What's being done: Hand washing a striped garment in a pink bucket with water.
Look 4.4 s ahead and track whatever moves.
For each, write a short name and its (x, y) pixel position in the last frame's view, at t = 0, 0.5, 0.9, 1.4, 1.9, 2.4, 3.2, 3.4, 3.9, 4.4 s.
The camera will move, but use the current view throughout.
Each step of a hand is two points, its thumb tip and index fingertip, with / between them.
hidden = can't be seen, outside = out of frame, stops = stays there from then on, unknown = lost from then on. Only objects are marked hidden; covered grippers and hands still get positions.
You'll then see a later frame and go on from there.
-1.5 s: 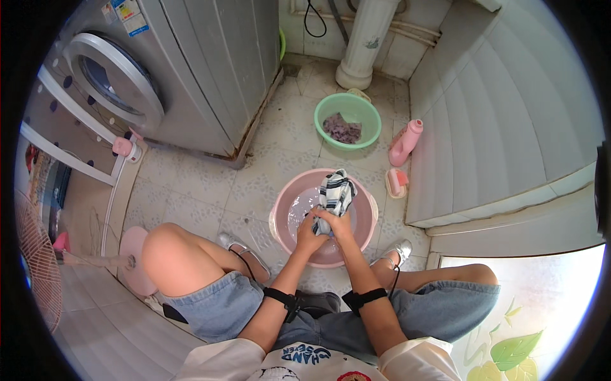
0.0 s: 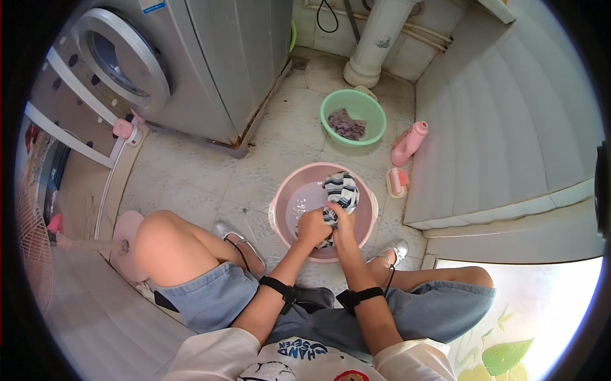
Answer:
striped garment: (339, 197) (339, 197) (330, 194) (314, 196) (330, 192) (327, 196) (339, 193) (334, 192) (332, 197) (348, 195)
left hand: (327, 223)/(324, 216) (340, 234)/(336, 211) (339, 228)/(335, 212) (324, 211)/(320, 200) (330, 213)/(332, 209) (335, 208)/(334, 196) (335, 234)/(333, 211) (334, 231)/(331, 216) (334, 228)/(327, 216) (338, 232)/(329, 222)
right hand: (327, 206)/(331, 199) (333, 208)/(334, 201) (322, 207)/(327, 199) (330, 227)/(329, 204) (316, 221)/(324, 200) (322, 220)/(325, 206) (328, 216)/(329, 201) (324, 214)/(325, 199) (325, 218)/(326, 205) (338, 212)/(340, 198)

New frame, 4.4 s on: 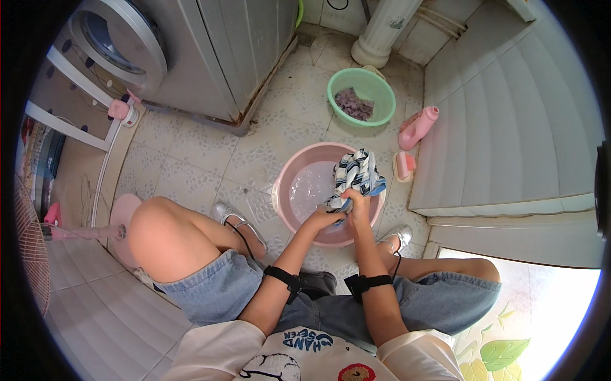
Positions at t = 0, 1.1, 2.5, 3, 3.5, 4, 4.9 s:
striped garment: (355, 177) (319, 191) (334, 196) (329, 198) (318, 190) (323, 192) (326, 186)
left hand: (344, 216)/(334, 204) (304, 204)/(311, 200) (302, 188)/(304, 191) (305, 191)/(304, 192) (306, 176)/(310, 179) (321, 164)/(328, 170) (296, 182)/(302, 182)
right hand: (345, 195)/(348, 181) (313, 214)/(310, 203) (320, 208)/(319, 206) (329, 206)/(339, 194) (331, 207)/(337, 194) (341, 199)/(343, 186) (360, 187)/(352, 190)

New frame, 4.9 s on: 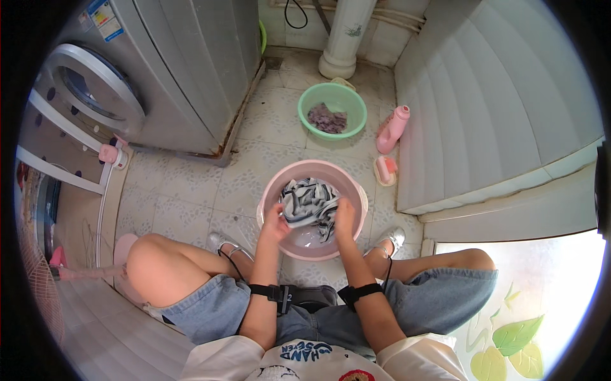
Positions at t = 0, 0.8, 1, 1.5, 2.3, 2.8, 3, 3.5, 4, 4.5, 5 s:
striped garment: (309, 203) (306, 202) (303, 208) (303, 205) (305, 211) (311, 213) (312, 211) (305, 204) (305, 208) (305, 217) (306, 220)
left hand: (281, 204)/(287, 203) (307, 210)/(318, 210) (294, 215)/(305, 213) (308, 210)/(316, 209) (307, 214)/(317, 212) (294, 212)/(299, 213) (294, 213)/(297, 216) (295, 200)/(305, 198) (296, 210)/(305, 207) (285, 214)/(290, 213) (292, 205)/(297, 206)
right hand: (341, 199)/(335, 203) (310, 207)/(315, 213) (290, 219)/(295, 226) (307, 203)/(312, 211) (326, 210)/(331, 218) (339, 202)/(337, 207) (343, 193)/(342, 193) (302, 195)/(294, 195) (294, 214)/(304, 207) (288, 216)/(291, 221) (310, 211)/(313, 216)

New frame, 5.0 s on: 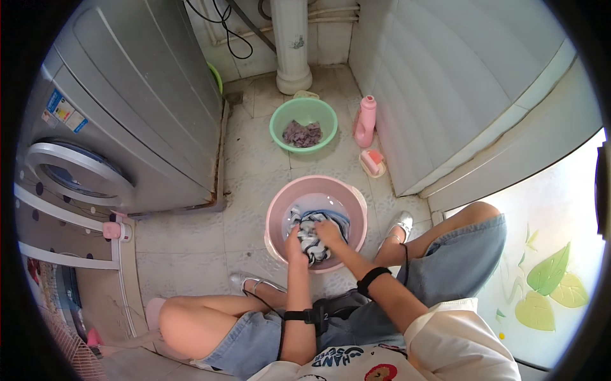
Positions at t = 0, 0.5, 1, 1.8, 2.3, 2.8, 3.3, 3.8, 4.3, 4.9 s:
striped garment: (314, 234) (315, 236) (315, 234) (315, 235) (320, 220) (315, 225) (313, 222) (310, 219) (315, 220) (312, 226)
left hand: (296, 225)/(301, 224) (296, 234)/(297, 233) (311, 234)/(310, 229) (297, 228)/(300, 222) (323, 237)/(316, 233) (293, 228)/(319, 228) (311, 235)/(317, 227) (308, 228)/(319, 220) (305, 227)/(317, 218) (292, 233)/(305, 227)
right hand: (314, 225)/(319, 229) (335, 241)/(335, 227) (320, 231)/(320, 209) (322, 236)/(325, 226) (331, 193)/(322, 191) (312, 226)/(301, 226) (307, 230)/(306, 223) (318, 220)/(320, 219) (312, 218)/(316, 218) (302, 245)/(306, 242)

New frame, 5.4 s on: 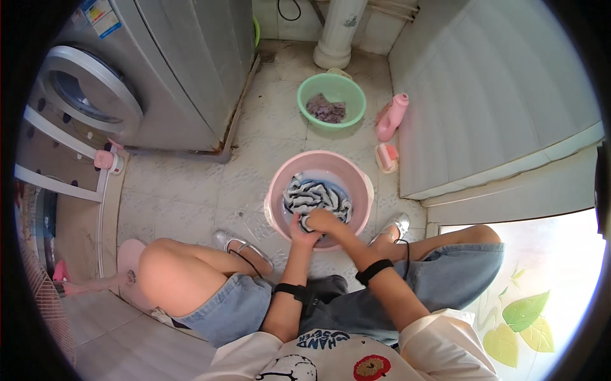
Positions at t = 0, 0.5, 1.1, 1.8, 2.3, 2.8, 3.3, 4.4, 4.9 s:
left hand: (296, 210)/(309, 204) (307, 206)/(314, 196) (298, 210)/(308, 203) (305, 205)/(316, 215) (285, 200)/(290, 196) (299, 182)/(308, 177) (312, 202)/(321, 200) (320, 203)/(329, 201) (305, 202)/(316, 201)
right hand: (307, 219)/(311, 218) (321, 196)/(314, 196) (349, 187)/(343, 172) (327, 204)/(333, 200) (328, 216)/(331, 210) (339, 183)/(344, 187) (305, 195)/(312, 202) (323, 191)/(326, 200) (300, 204)/(308, 211)

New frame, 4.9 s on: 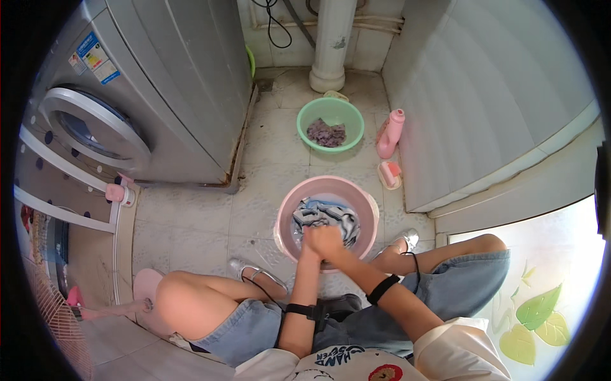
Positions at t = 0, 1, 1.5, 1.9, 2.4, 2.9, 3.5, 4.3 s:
left hand: (322, 224)/(332, 222) (337, 233)/(341, 236) (325, 232)/(328, 235) (319, 229)/(323, 228) (303, 235)/(307, 229) (333, 235)/(335, 234) (318, 229)/(323, 226) (320, 228)/(329, 227)
right hand: (317, 226)/(325, 232) (357, 227)/(355, 220) (345, 218)/(343, 215) (336, 208)/(334, 206) (346, 201)/(346, 198) (341, 222)/(345, 213) (340, 216)/(342, 218) (329, 226)/(333, 232)

